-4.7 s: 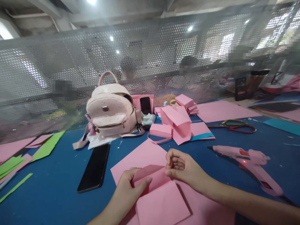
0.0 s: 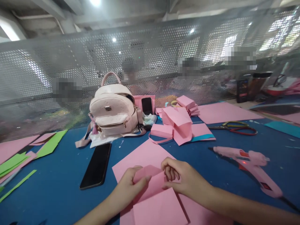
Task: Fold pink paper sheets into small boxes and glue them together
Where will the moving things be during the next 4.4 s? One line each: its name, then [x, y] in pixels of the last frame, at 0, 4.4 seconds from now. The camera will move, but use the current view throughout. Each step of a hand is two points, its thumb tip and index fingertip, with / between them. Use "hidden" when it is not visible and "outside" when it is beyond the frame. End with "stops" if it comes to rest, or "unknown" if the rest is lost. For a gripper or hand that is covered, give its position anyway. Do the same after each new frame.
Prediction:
folded pink paper box with flap: [156, 198] [153, 182]
pink hot glue gun: [246, 160] [191, 166]
left hand: [152, 173]/[151, 183] [146, 166]/[147, 165]
right hand: [164, 186]/[165, 175] [190, 172]/[188, 177]

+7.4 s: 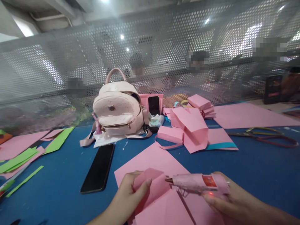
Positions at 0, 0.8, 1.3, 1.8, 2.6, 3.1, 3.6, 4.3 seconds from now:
pink hot glue gun: [206, 184] [207, 185] [207, 186] [207, 189] [207, 184] [209, 184] [208, 186] [214, 164]
left hand: [153, 176]/[156, 183] [154, 175]/[155, 188] [154, 175]/[154, 189] stops
right hand: [198, 196]/[179, 187] [202, 199]/[189, 187] [201, 203]/[183, 191] [199, 198]/[190, 193] [202, 200]/[183, 186] [204, 195]/[187, 182] [201, 197]/[187, 186] [203, 168]/[200, 175]

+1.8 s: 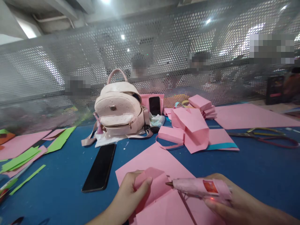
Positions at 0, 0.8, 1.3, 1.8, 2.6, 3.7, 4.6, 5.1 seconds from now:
folded pink paper box with flap: [160, 198] [159, 197] [160, 197] [159, 197] [160, 197] [161, 208] [161, 212] [157, 204]
pink hot glue gun: [207, 189] [208, 184] [209, 184] [208, 185] [215, 164] [287, 167] [291, 168] [291, 168]
left hand: [154, 174]/[155, 188] [152, 174]/[152, 188] [152, 174]/[151, 188] [153, 175]/[155, 188] [154, 174]/[152, 188] [155, 177]/[150, 191] [155, 179]/[146, 194] [153, 177]/[152, 191]
right hand: [200, 197]/[190, 193] [203, 199]/[184, 185] [204, 195]/[187, 182] [202, 197]/[188, 185] [204, 168]/[201, 174] [282, 165]/[288, 178] [182, 173]/[182, 177] [173, 192]/[171, 187]

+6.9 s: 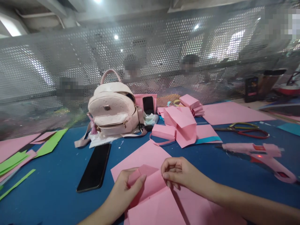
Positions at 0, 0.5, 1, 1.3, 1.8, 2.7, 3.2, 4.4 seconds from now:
right hand: [160, 175]/[164, 177] [159, 178]/[164, 177] [158, 177]/[165, 178] [158, 176]/[166, 179] [159, 177]/[166, 178] [157, 184]/[166, 180] [155, 185]/[168, 182] [157, 178]/[167, 182]

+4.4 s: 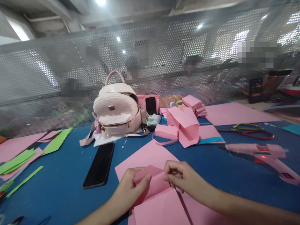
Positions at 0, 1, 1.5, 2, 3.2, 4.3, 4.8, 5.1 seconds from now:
folded pink paper box with flap: [157, 197] [158, 198] [158, 198] [158, 198] [157, 198] [157, 198] [163, 189] [164, 177]
left hand: [153, 172]/[151, 186] [155, 174]/[150, 191] [155, 175]/[151, 192] [155, 176]/[151, 192] [153, 173]/[149, 188] [154, 174]/[152, 189] [137, 165]/[150, 168] [147, 172]/[151, 159]
right hand: [160, 177]/[170, 181] [159, 184]/[172, 183] [159, 182]/[173, 184] [163, 183]/[175, 184] [160, 183]/[173, 187] [159, 180]/[173, 185] [165, 163]/[169, 166] [168, 155]/[169, 154]

